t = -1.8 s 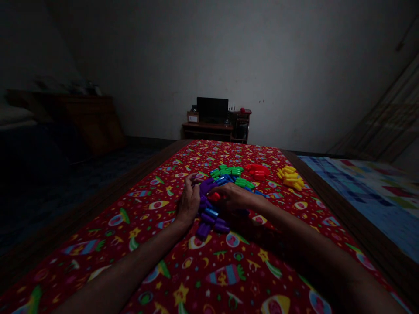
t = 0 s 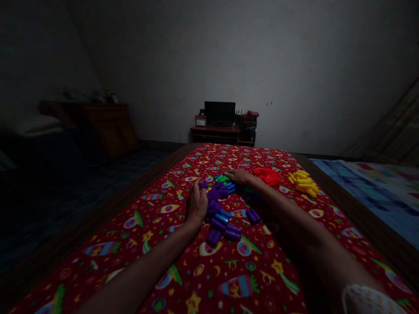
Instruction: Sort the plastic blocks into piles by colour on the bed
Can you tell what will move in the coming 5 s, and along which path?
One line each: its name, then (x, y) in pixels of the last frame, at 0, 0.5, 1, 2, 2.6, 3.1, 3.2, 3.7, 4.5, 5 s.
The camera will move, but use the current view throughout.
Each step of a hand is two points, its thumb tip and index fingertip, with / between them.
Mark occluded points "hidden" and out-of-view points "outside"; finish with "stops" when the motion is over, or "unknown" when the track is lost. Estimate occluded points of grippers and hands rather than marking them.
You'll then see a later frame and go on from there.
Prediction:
green plastic block: hidden hidden hidden (324, 209) (333, 211) (333, 211) hidden hidden hidden hidden
green plastic block: hidden hidden hidden (235, 206) (235, 206) (263, 185) (285, 189) hidden hidden hidden
green plastic block: hidden hidden hidden hidden hidden hidden (240, 185) (240, 185) (288, 194) (315, 204)

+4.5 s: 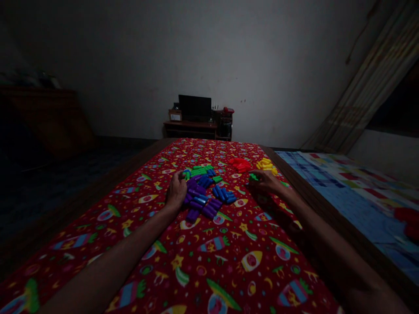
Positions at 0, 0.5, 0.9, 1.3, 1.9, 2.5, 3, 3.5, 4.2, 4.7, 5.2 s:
green plastic block: (253, 177) (272, 181) hidden hidden hidden hidden hidden hidden hidden hidden hidden
green plastic block: (217, 179) (217, 179) (216, 178) (259, 172) hidden hidden hidden hidden hidden hidden hidden
green plastic block: hidden hidden hidden (206, 168) (206, 168) (206, 169) (255, 171) hidden hidden hidden hidden
yellow plastic block: hidden hidden hidden hidden hidden (185, 181) (185, 181) (185, 181) (218, 168) (242, 158) hidden
left hand: (182, 179)/(184, 172) (182, 180)/(184, 172) (182, 180)/(184, 172) (183, 180)/(184, 172) (174, 178)/(171, 168) (176, 182)/(177, 170) (176, 182)/(178, 170) (176, 181)/(175, 170) stops
right hand: (256, 183)/(247, 173) (265, 183)/(258, 176) (215, 183)/(211, 179) (258, 177)/(252, 173) (246, 173)/(240, 172) (209, 172)/(204, 170) (253, 175)/(247, 173) unknown

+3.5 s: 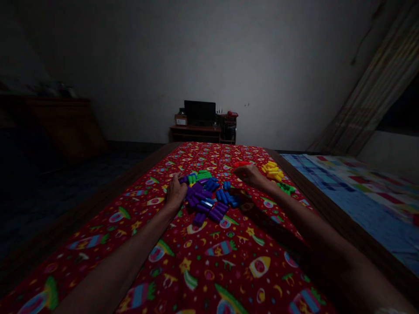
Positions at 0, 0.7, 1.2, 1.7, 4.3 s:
yellow plastic block: (192, 184) (224, 171) (248, 162) hidden (283, 170)

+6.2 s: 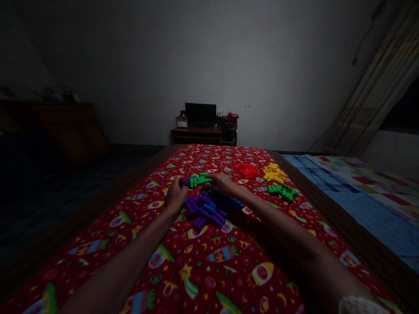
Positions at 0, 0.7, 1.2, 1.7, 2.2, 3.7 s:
green plastic block: (204, 178) (196, 182) (236, 174) (281, 188) hidden hidden
left hand: (183, 187)/(185, 178) (183, 186)/(183, 176) (184, 189)/(189, 180) (184, 188)/(191, 181) (196, 186)/(201, 185) (192, 178)/(194, 171)
right hand: (208, 186)/(205, 179) (195, 189)/(192, 184) (230, 180)/(230, 180) (280, 187)/(277, 184) (222, 188)/(217, 185) (266, 175)/(263, 177)

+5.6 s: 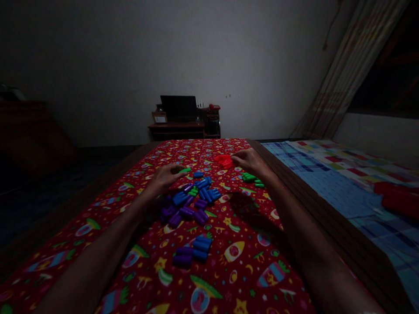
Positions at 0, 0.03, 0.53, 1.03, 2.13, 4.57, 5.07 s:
pile of mixed plastic blocks: (191, 201) (191, 201) (191, 201) (191, 201) (191, 201) (183, 196) (185, 204)
green plastic block: (186, 170) (191, 170) (239, 174) (253, 175) hidden hidden hidden
green plastic block: (194, 191) (194, 191) (194, 191) (191, 190) (250, 187) hidden hidden
left hand: (189, 175)/(186, 172) (192, 175)/(189, 171) (196, 185)/(194, 183) (190, 194)/(188, 189) (230, 230)/(239, 212) (192, 167)/(193, 168) (195, 174)/(197, 165)
right hand: (232, 160)/(230, 164) (224, 164)/(221, 164) (237, 178)/(237, 178) (253, 174)/(253, 172) (261, 173)/(260, 172) (211, 176)/(209, 188) (214, 175)/(209, 184)

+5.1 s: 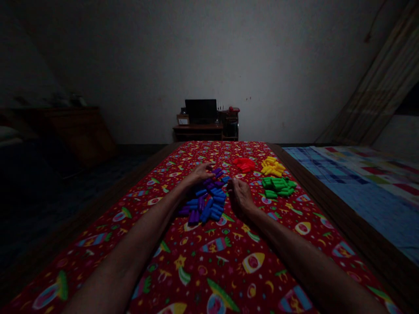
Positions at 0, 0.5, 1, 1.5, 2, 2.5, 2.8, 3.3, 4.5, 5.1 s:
purple plastic block: (230, 184) (242, 181) hidden hidden hidden (235, 188) stops
purple plastic block: hidden hidden (213, 184) (234, 177) (241, 182) (243, 183) (244, 183) (246, 184) hidden hidden
purple plastic block: hidden hidden hidden hidden (196, 178) (200, 178) (216, 167) (243, 170) hidden hidden
purple plastic block: hidden hidden hidden hidden hidden hidden hidden hidden (222, 174) (238, 171)
left hand: (214, 175)/(216, 166) (228, 184)/(231, 177) (213, 184)/(212, 183) (226, 179)/(228, 176) (220, 185)/(222, 186) (204, 180)/(203, 174) (219, 173)/(218, 161) (227, 184)/(230, 172) (223, 176)/(224, 168) (224, 180)/(226, 172)
right hand: (234, 177)/(227, 187) (242, 179)/(241, 177) (232, 187)/(229, 187) (237, 181)/(235, 180) (242, 178)/(241, 176) (241, 178)/(236, 180) (231, 177)/(228, 173) (243, 171)/(240, 174) (242, 180)/(241, 180) (239, 172)/(235, 171)

